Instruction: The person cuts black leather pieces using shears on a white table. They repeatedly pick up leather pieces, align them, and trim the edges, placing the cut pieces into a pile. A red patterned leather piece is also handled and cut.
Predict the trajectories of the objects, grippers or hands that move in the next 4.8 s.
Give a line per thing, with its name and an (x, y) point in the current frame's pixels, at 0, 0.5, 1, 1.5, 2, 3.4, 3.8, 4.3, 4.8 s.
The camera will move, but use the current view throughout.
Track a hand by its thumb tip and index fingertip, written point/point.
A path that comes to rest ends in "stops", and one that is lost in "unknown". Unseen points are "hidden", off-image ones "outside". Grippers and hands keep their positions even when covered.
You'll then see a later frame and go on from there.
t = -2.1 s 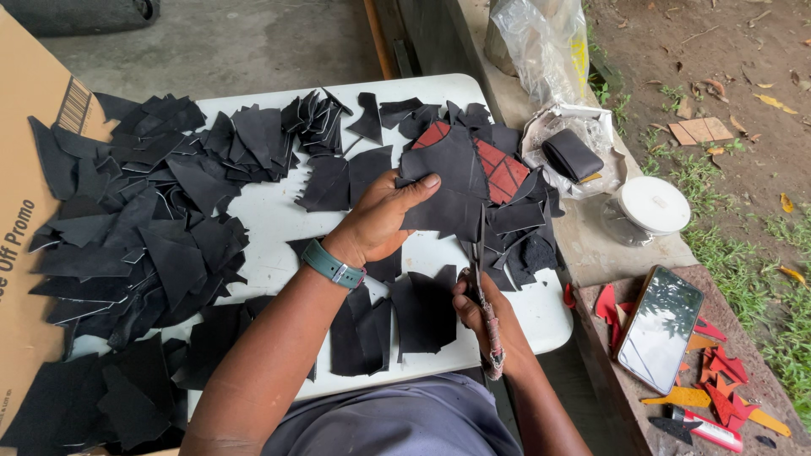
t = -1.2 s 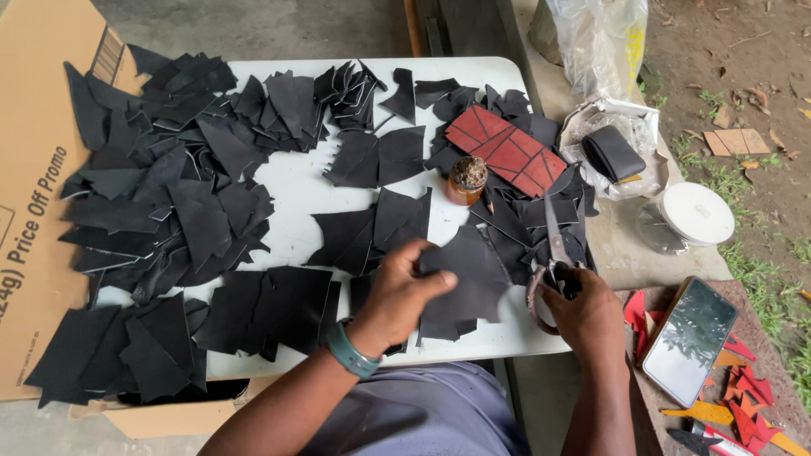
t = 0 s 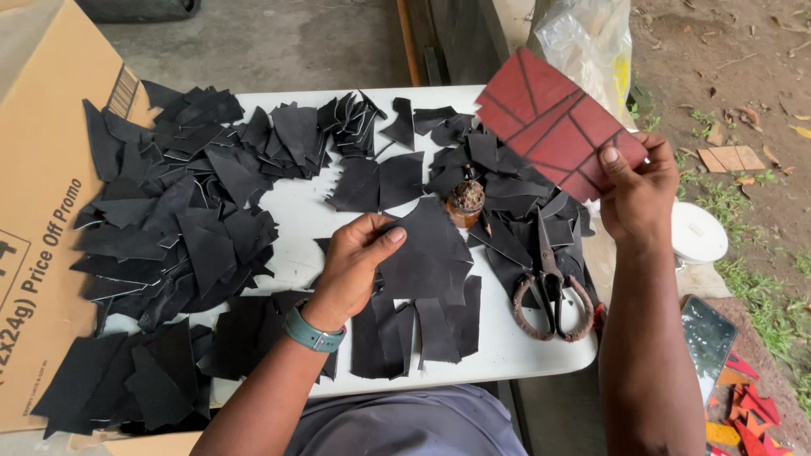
red patterned leather piece: (559, 125) (516, 245) (549, 340) (538, 294) stops
broad black leather piece with scored lines: (427, 253) (475, 257) (527, 330) (623, 249) (602, 281) (577, 324) (573, 325) (556, 314) (551, 315)
notched black leather piece: (449, 326) (449, 326) (449, 326) (449, 326) (455, 318) (526, 300) (524, 293) (500, 290) (486, 286)
left hand: (402, 233)/(404, 228) (461, 231)/(461, 228) (545, 299)/(532, 288) (383, 210)/(375, 190) (455, 310)/(447, 280) (528, 287)/(525, 263) (519, 279)/(518, 257) (489, 279)/(505, 240) (475, 277)/(481, 252)
right hand: (610, 152)/(631, 142) (560, 233)/(565, 217) (542, 314)/(555, 289) (650, 266)/(685, 239) (591, 307)/(629, 277) (587, 342)/(609, 328) (573, 379)/(602, 334) (568, 353)/(605, 326) (578, 351)/(609, 305)

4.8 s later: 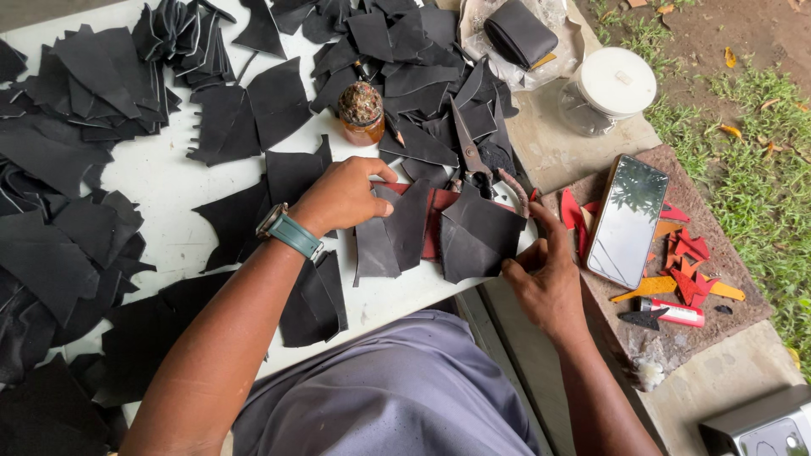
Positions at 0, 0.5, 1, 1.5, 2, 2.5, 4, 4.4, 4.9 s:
metal shears with wrapped handles: (478, 167) (478, 167) (478, 167) (478, 167) (478, 167) (478, 167) (481, 172) (495, 156) (565, 176)
broad black leather piece with scored lines: (479, 234) (479, 235) (481, 232) (484, 232) (482, 232) (491, 227) (415, 198) (411, 201) (379, 102)
notched black leather piece: (393, 231) (395, 231) (401, 231) (423, 230) (418, 230) (376, 226) (360, 270) stops
left hand: (390, 212)/(393, 181) (387, 213)/(391, 184) (394, 211)/(404, 188) (422, 206)/(420, 182) (418, 210)/(416, 188) (377, 201)/(376, 175) (393, 206)/(387, 188) (390, 204)/(379, 189) (389, 150)/(367, 104)
right hand: (510, 267)/(536, 211) (513, 260)/(526, 225) (477, 263)/(511, 222) (477, 263)/(510, 221) (473, 265)/(507, 223) (518, 244)/(542, 208) (472, 202)/(497, 200) (489, 190)/(521, 168) (498, 214)/(519, 212)

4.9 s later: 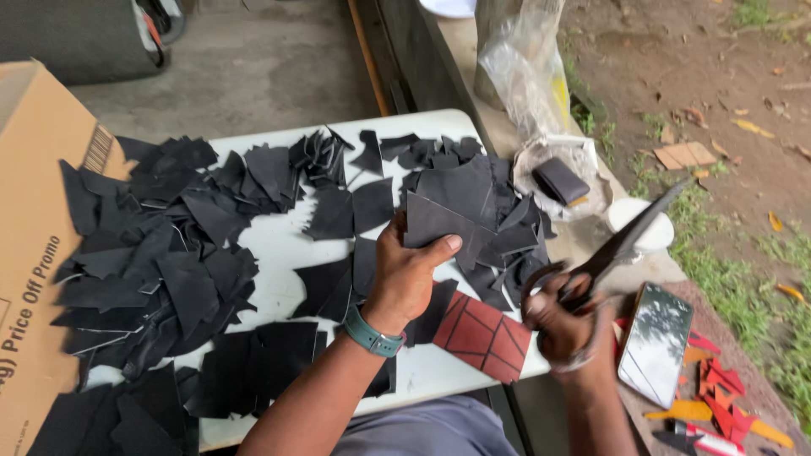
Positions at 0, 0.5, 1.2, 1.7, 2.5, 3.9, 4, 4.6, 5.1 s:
metal shears with wrapped handles: (589, 276) (557, 249) (496, 287) (496, 287) (497, 287) (529, 281) (528, 282) (540, 262) (526, 257)
broad black leather piece with scored lines: (451, 210) (467, 204) (475, 162) (479, 169) (483, 181) (500, 234) (500, 234) (480, 237) (442, 285)
left hand: (454, 241)/(443, 211) (466, 245)/(434, 191) (484, 205)/(482, 172) (487, 211)/(481, 168) (482, 208)/(488, 160) (504, 266)/(512, 216) (504, 266)/(511, 216) (482, 258)/(485, 214) (431, 291)/(439, 254)
right hand: (534, 301)/(553, 302) (493, 261)/(517, 254) (465, 294)/(470, 300) (467, 292)/(475, 297) (473, 301)/(475, 315) (496, 290)/(489, 294) (494, 289)/(490, 299) (510, 278)/(519, 287) (525, 284)/(546, 265)

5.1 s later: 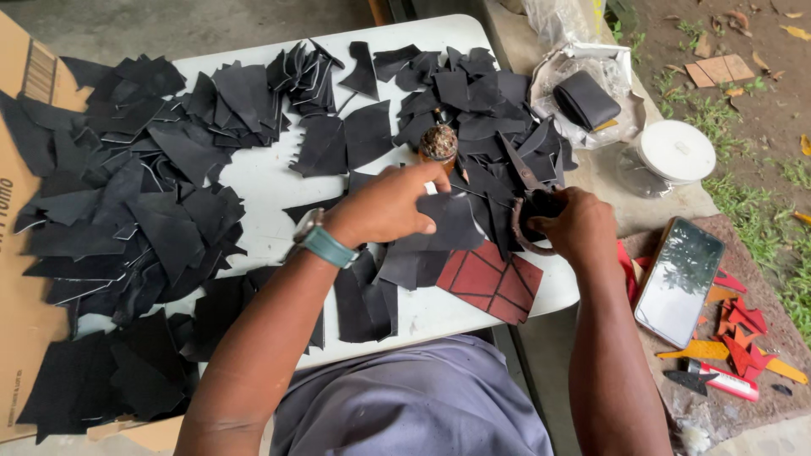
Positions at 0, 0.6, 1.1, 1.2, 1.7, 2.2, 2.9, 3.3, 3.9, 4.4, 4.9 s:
broad black leather piece with scored lines: (444, 224) (504, 217) (501, 95) (457, 58) (370, 115) (367, 123) (361, 126) stops
notched black leather piece: (413, 262) (414, 243) (307, 133) (283, 105) (310, 126) (314, 128) (306, 136) stops
pointed black leather piece: (370, 195) (370, 195) (370, 195) (370, 195) (370, 195) (370, 195) (370, 195) (374, 200) (359, 185) (430, 257) (434, 273)
triangular black leather piece: hidden hidden hidden hidden hidden hidden hidden hidden (410, 171) (512, 220) (479, 198)
left hand: (432, 231)/(441, 190) (414, 267)/(386, 248) (316, 168)/(294, 141) (286, 134)/(264, 110) (306, 139)/(280, 120) (317, 148)/(285, 121) (362, 194)/(341, 182) (366, 196)/(350, 175) (348, 173)/(337, 166) (430, 236)/(415, 212) (480, 208)/(479, 173)
right hand: (533, 222)/(557, 201) (518, 219)/(517, 210) (513, 138)/(531, 103) (478, 79)/(479, 54) (382, 109)/(384, 87) (379, 129)/(389, 87) (445, 221)/(447, 205) (407, 206)/(417, 197) (424, 191)/(436, 164) (524, 237)/(527, 211) (496, 230)/(493, 192)

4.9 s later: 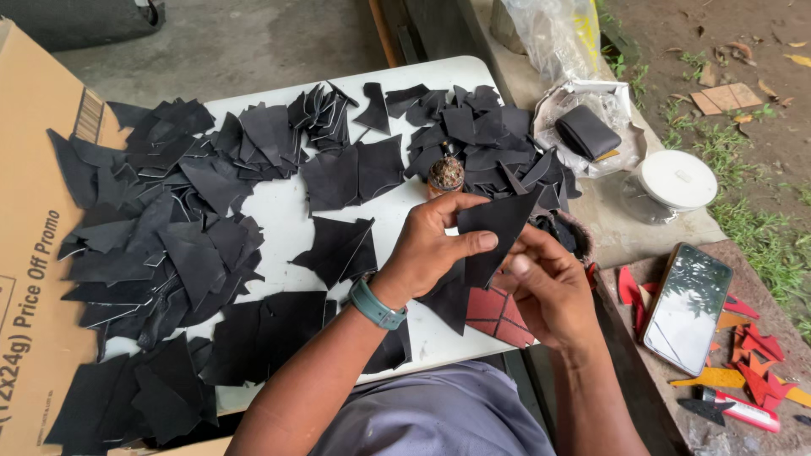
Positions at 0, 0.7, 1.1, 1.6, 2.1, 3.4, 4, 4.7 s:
triangular black leather piece: (493, 232) (465, 247) (458, 239) (452, 237) (443, 242) (445, 221) (444, 212) (451, 209)
narrow triangular black leather piece: hidden (496, 258) (498, 244) (487, 239) (496, 238) (460, 256) (461, 246) (463, 244)
left hand: (495, 242)/(493, 208) (468, 239)/(475, 216) (463, 258)/(468, 227) (432, 237)/(456, 246) (447, 254)/(456, 254) (434, 231)/(445, 238) (410, 157)/(449, 207) (428, 239)/(435, 229)
right hand: (511, 262)/(507, 226) (509, 253)/(509, 234) (507, 257)/(510, 228) (484, 271)/(490, 228) (499, 266)/(509, 231) (437, 271)/(435, 263) (438, 259)/(445, 249) (438, 258)/(448, 240)

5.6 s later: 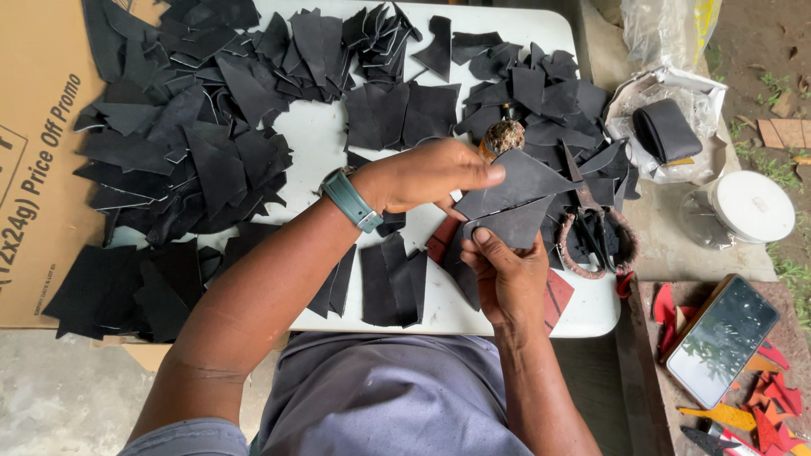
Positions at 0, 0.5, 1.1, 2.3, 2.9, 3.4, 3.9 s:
triangular black leather piece: (511, 184) (507, 183) (500, 187) (499, 196) (494, 209) (515, 207) (516, 204)
narrow triangular black leather piece: (513, 223) (506, 221) (512, 224) (526, 232) (530, 229) (554, 223) (553, 223)
left hand: (496, 173)/(487, 188) (492, 163)/(490, 186) (479, 211)/(493, 196) (497, 234)/(506, 195) (496, 239)/(496, 213) (524, 214)/(537, 186) (531, 220)/(528, 181)
right hand: (483, 231)/(498, 212) (487, 238)/(503, 207) (489, 234)/(504, 209) (509, 242)/(516, 220) (505, 241)/(517, 222) (551, 231)/(556, 228) (547, 231)/(556, 230)

